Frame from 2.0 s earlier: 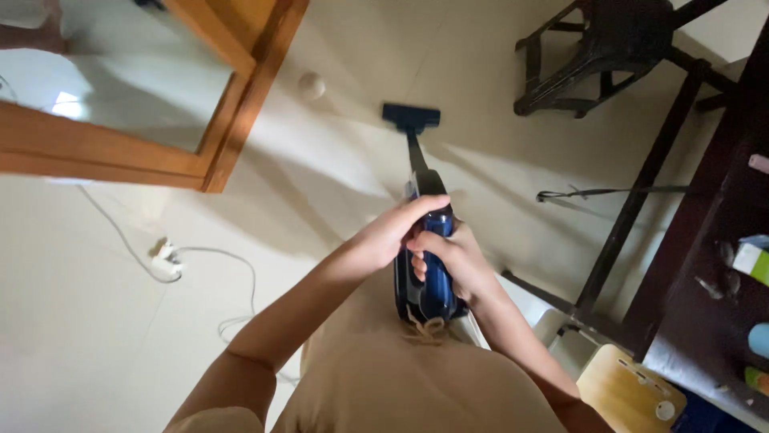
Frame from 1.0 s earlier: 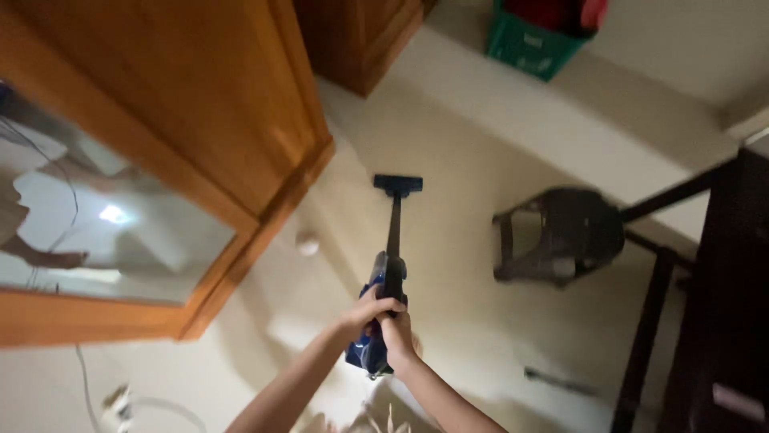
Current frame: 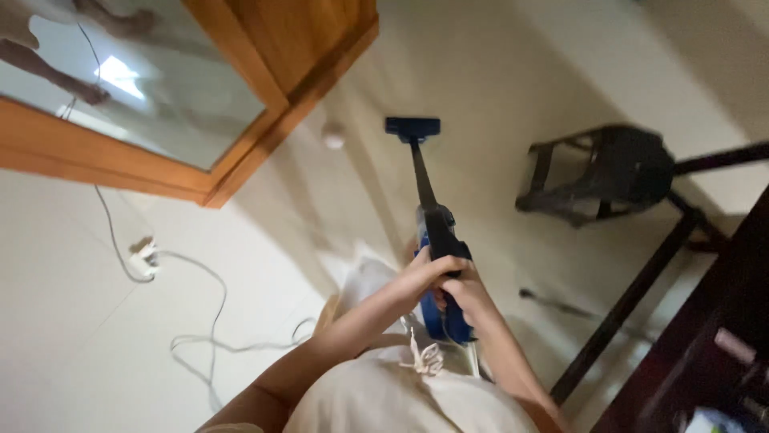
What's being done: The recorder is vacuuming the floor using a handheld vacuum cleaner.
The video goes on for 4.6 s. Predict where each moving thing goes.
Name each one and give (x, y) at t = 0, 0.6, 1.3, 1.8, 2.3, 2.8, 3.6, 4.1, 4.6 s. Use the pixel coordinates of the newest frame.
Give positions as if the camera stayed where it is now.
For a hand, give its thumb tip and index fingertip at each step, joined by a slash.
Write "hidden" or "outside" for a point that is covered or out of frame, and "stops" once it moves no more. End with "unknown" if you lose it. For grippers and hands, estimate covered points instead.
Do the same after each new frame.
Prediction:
blue and black stick vacuum cleaner: (435, 229) (382, 269) (369, 135) (312, 111) (237, 186) (262, 257) (356, 134) (427, 70) (514, 19)
left hand: (460, 260)/(459, 269) (406, 306)/(405, 305) (385, 170)/(374, 177) (300, 134)/(301, 143) (219, 215)/(221, 226) (264, 310)/(271, 292) (348, 162)/(350, 172) (443, 99)/(433, 109) (544, 45)/(522, 63)
right hand: (435, 281)/(436, 286) (387, 312)/(385, 315) (361, 177)/(357, 180) (291, 160)/(290, 160) (216, 236)/(216, 237) (248, 300)/(256, 291) (340, 189)/(339, 189) (415, 124)/(415, 123) (535, 71)/(535, 71)

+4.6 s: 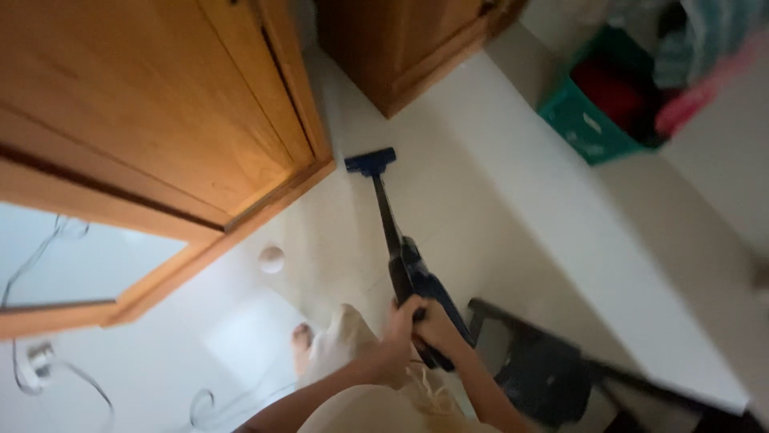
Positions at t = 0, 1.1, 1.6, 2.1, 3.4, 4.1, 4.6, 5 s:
blue and black stick vacuum cleaner: (402, 260) (410, 117) (379, 77) (388, 62) (451, 182) (445, 278) (327, 387) (308, 403)
left hand: (421, 300)/(410, 298) (449, 133)/(431, 144) (414, 92)/(398, 107) (422, 64)/(411, 86) (501, 198)/(484, 213) (499, 314)/(460, 309) (337, 420)/(342, 419) outside
right hand: (411, 323)/(411, 322) (441, 156)/(444, 154) (401, 111)/(406, 116) (409, 86)/(412, 89) (484, 205)/(489, 213) (468, 318)/(470, 327) (297, 426)/(304, 414) outside

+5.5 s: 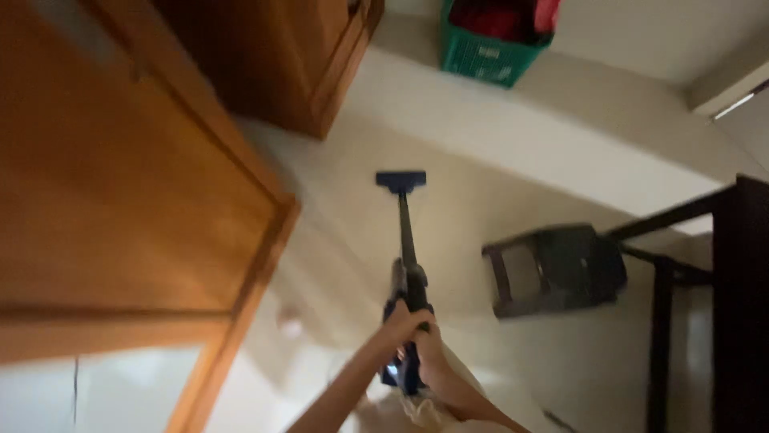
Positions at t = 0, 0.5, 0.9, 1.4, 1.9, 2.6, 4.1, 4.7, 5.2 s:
blue and black stick vacuum cleaner: (408, 279) (402, 165) (393, 103) (377, 42) (396, 20) (386, 2) (351, 65) (362, 135) (356, 187)
left hand: (432, 319)/(417, 316) (423, 187)/(409, 195) (413, 120)/(397, 129) (379, 56)/(373, 66) (397, 32)/(395, 40) (385, 8)/(384, 18) (349, 83)/(351, 94) (374, 155)/(369, 167) (374, 226)/(371, 232)
right hand: (402, 333)/(403, 335) (399, 194)/(399, 194) (388, 132)/(389, 135) (359, 71)/(364, 71) (380, 56)/(383, 56) (374, 29)/(374, 31) (339, 100)/(339, 99) (361, 178)/(361, 179) (352, 238)/(348, 234)

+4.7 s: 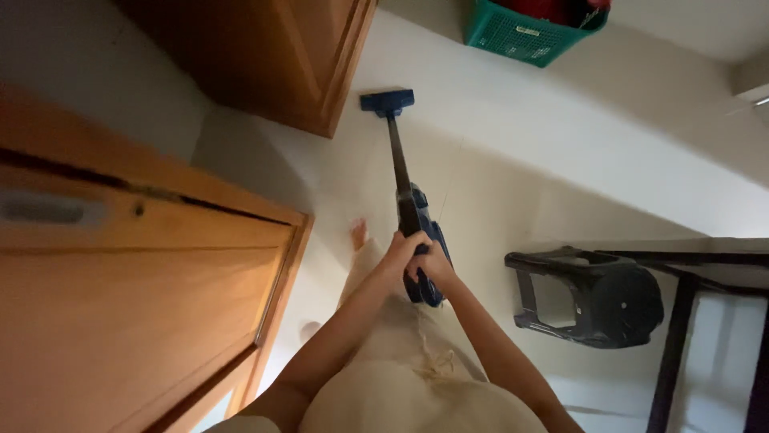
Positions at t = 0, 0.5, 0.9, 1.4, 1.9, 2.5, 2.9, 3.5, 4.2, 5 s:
blue and black stick vacuum cleaner: (410, 204) (406, 270) (380, 357) (357, 340) (353, 237) (354, 148) (350, 239) (367, 350) outside (496, 316)
left hand: (427, 235)/(416, 237) (428, 313)/(420, 310) (408, 394)/(409, 388) (392, 365)/(392, 359) (369, 271)/(361, 271) (365, 177)/(358, 183) (367, 283)/(359, 271) (391, 394)/(385, 384) outside (498, 366)/(480, 344)
right hand: (412, 263)/(413, 265) (411, 346)/(407, 343) outside (352, 413)/(356, 414) (347, 290)/(347, 284) (345, 201)/(347, 196) (339, 309)/(337, 304) (365, 419)/(365, 418) outside (465, 373)/(467, 370)

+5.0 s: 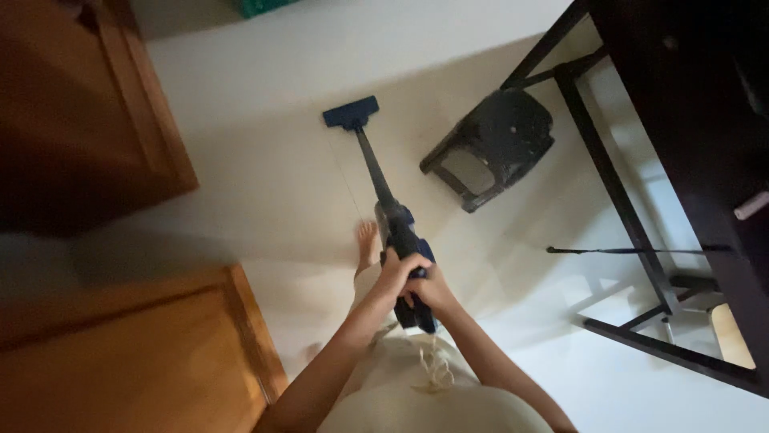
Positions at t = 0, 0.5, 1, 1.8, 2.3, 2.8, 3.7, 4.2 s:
blue and black stick vacuum cleaner: (395, 221) (358, 119) (355, 110) (370, 111) (401, 152) (485, 293) (475, 223) (471, 163)
left hand: (423, 260)/(406, 253) (379, 137)/(368, 151) (375, 129)/(365, 142) (399, 131)/(382, 146) (442, 172)/(414, 184) (544, 320)/(505, 315) (513, 249)/(483, 253) (507, 189)/(478, 194)
right hand: (402, 286)/(403, 282) (353, 166)/(357, 162) (351, 160)/(353, 160) (371, 162)/(372, 161) (407, 200)/(407, 202) (500, 344)/(502, 348) (473, 272)/(473, 271) (470, 209)/(472, 208)

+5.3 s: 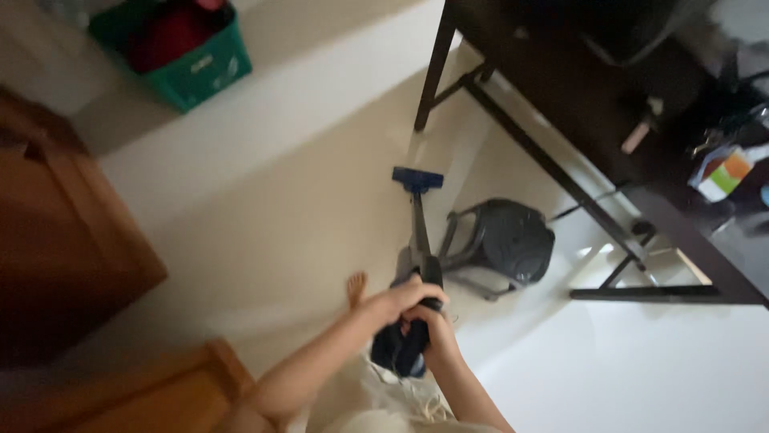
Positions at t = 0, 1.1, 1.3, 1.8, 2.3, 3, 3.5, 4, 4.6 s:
blue and black stick vacuum cleaner: (417, 265) (439, 301) (429, 320) (365, 260) (303, 190) (237, 69) (234, 70) (244, 145) (290, 237)
left hand: (446, 295)/(430, 292) (464, 326)/(468, 326) (472, 359)/(464, 339) (399, 271)/(396, 282) (333, 192)/(336, 208) (262, 73)/(259, 95) (252, 69)/(254, 90) (262, 139)/(274, 159) (312, 225)/(331, 249)
right hand: (411, 309)/(409, 308) (465, 366)/(466, 364) (469, 385)/(467, 380) (405, 314)/(403, 306) (332, 231)/(333, 226) (258, 99)/(259, 98) (258, 104)/(257, 102) (259, 178)/(261, 178) (314, 273)/(318, 274)

